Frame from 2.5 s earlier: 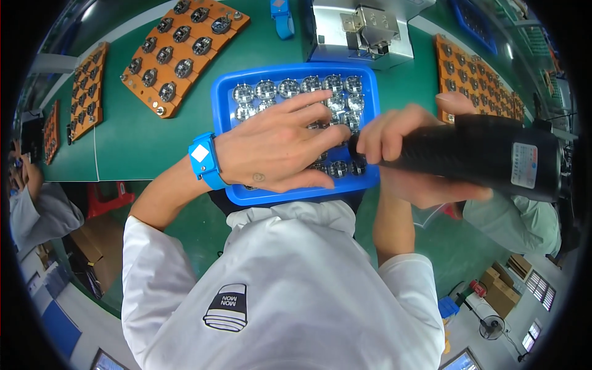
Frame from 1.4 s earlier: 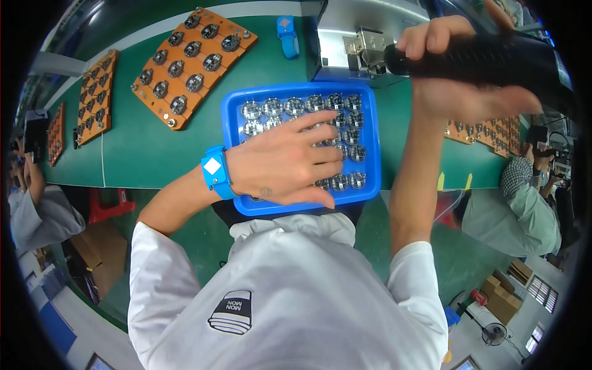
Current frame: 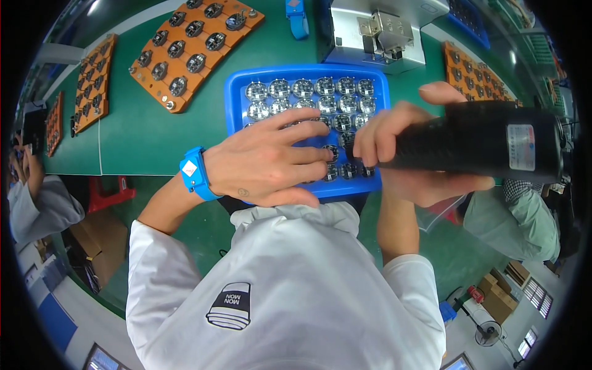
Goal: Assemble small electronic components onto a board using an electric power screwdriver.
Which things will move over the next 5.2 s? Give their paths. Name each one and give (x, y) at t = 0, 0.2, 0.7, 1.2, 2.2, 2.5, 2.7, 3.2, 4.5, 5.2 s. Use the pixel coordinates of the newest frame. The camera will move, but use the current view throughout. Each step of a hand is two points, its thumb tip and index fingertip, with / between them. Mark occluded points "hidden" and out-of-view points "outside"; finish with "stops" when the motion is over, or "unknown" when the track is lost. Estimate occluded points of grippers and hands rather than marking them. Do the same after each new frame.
black electric screwdriver: (467, 143) (465, 138) (473, 146) (472, 148) (468, 133) (465, 126) (468, 127) (476, 137) (532, 73) (520, 50)
left hand: (313, 208)/(311, 169) (313, 209)/(313, 169) (313, 208)/(313, 169) (317, 207)/(317, 169) (315, 209)/(315, 171) (315, 207)/(316, 170) (315, 208)/(316, 171) (312, 202)/(315, 168) (305, 198)/(312, 171) (314, 201)/(323, 166)
right hand: (500, 197)/(428, 69) (501, 189)/(428, 65) (507, 198)/(454, 73) (506, 199)/(443, 73) (506, 182)/(443, 70) (503, 173)/(435, 67) (504, 173)/(444, 67) (515, 180)/(472, 74) unknown

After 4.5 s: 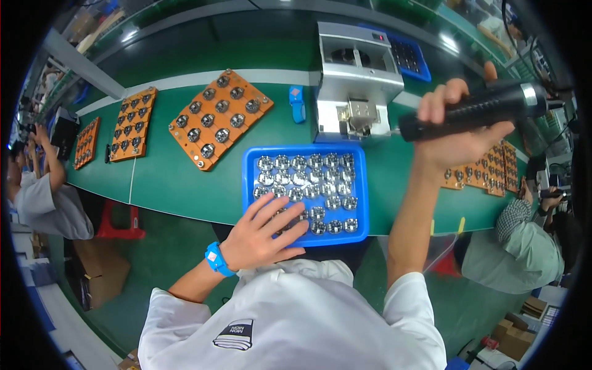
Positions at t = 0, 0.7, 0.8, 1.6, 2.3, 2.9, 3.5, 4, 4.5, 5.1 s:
black electric screwdriver: (476, 111) (438, 103) (429, 92) (433, 201) (423, 202) (407, 203) (398, 195) (438, 164) (452, 113) (444, 117)
left hand: (298, 250)/(303, 227) (306, 252)/(311, 223) (304, 254)/(308, 226) (335, 250)/(345, 200) (318, 247)/(327, 208) (317, 249)/(327, 207) (320, 245)/(321, 210) (318, 242)/(322, 213) (318, 243)/(325, 215) (315, 244)/(329, 213)
right hand: (514, 141)/(490, 65) (451, 144)/(402, 47) (446, 133)/(395, 50) (470, 233)/(429, 139) (460, 241)/(422, 137) (438, 231)/(378, 131) (428, 242)/(356, 154) (497, 196)/(451, 102) (501, 155)/(472, 79) (498, 165)/(465, 76)

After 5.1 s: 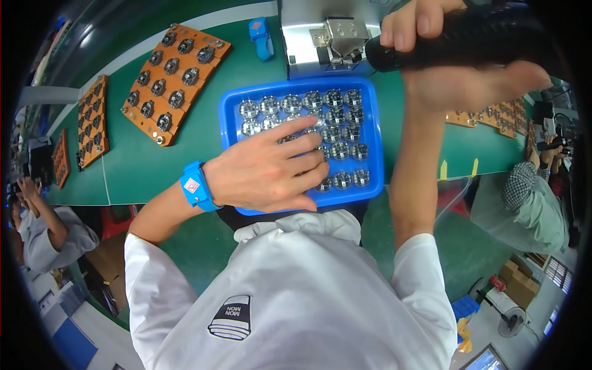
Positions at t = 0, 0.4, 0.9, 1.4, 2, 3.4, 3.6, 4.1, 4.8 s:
black electric screwdriver: (467, 39) (471, 53) (462, 36) (456, 137) (435, 161) (455, 157) (480, 109) (468, 34) (464, 92)
left hand: (311, 206)/(323, 165) (307, 212)/(319, 167) (304, 220)/(316, 166) (308, 213)/(320, 150) (308, 209)/(319, 144) (311, 206)/(319, 151) (310, 210)/(318, 165) (306, 233)/(307, 202) (317, 225)/(315, 192)
right hand: (540, 116)/outside (545, 121)/outside (533, 117)/outside (524, 215)/(470, 34) (473, 224)/(407, 81) (498, 220)/(475, 73) unknown

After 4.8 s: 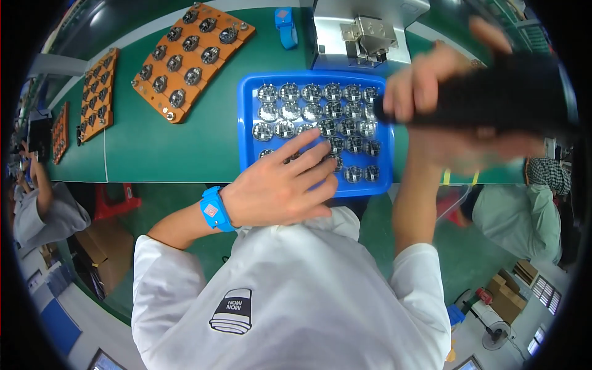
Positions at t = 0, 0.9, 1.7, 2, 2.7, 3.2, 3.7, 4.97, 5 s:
black electric screwdriver: (481, 97) (445, 180) (478, 39) (474, 28) (449, 187) (455, 189) (455, 189) (442, 199) (442, 199)
left hand: (323, 217)/(325, 183) (323, 198)/(325, 180) (327, 205)/(334, 173) (327, 207)/(338, 171) (329, 204)/(338, 145) (329, 192)/(338, 146) (323, 175)/(345, 146) (329, 201)/(345, 134) (329, 201)/(345, 134)
right hand: (539, 170)/(447, 42) (491, 205)/(413, 73) unknown

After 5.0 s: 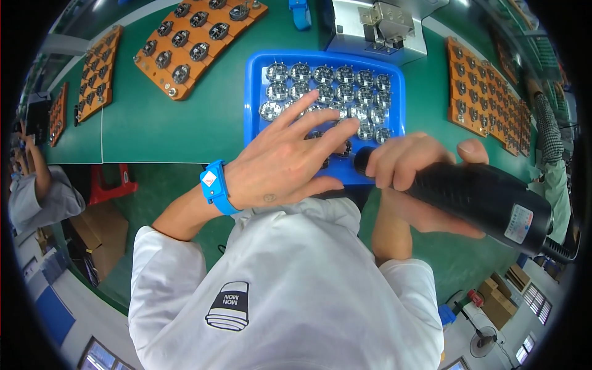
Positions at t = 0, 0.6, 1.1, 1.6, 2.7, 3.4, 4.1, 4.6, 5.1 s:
black electric screwdriver: (458, 192) (460, 184) (439, 227) (438, 224) (476, 184) (536, 68) (510, 19) (472, 178) (461, 177)
left hand: (336, 189)/(358, 120) (337, 189)/(359, 120) (332, 191)/(358, 130) (329, 187)/(356, 130) (335, 168)/(342, 156) (338, 172)/(343, 164) outside (325, 173)/(333, 153) (324, 180)/(352, 138)
right hand: (482, 248)/(484, 135) (486, 241)/(479, 125) (475, 256)/(466, 125) (478, 279)/(483, 140) (499, 225)/(505, 125) unknown

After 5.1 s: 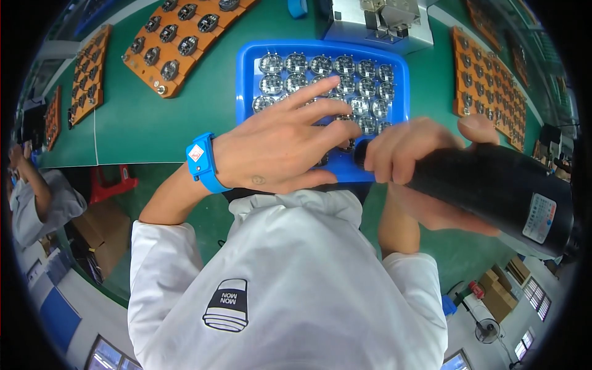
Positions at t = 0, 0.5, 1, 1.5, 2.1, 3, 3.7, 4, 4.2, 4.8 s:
black electric screwdriver: (474, 183) (447, 230) (498, 169) (509, 18) (515, 34) (504, 195) (486, 179) (477, 191) (483, 176) (509, 28)
left hand: (325, 177)/(355, 133) (329, 186)/(355, 132) (332, 185)/(347, 134) (329, 190)/(342, 155) (332, 184)/(328, 169) (331, 187)/(336, 182) (329, 178)/(338, 169) (328, 179)/(338, 169) (330, 177)/(341, 167) (336, 185)/(349, 162)
right hand: (505, 247)/(480, 90) (463, 209)/(444, 123) unknown

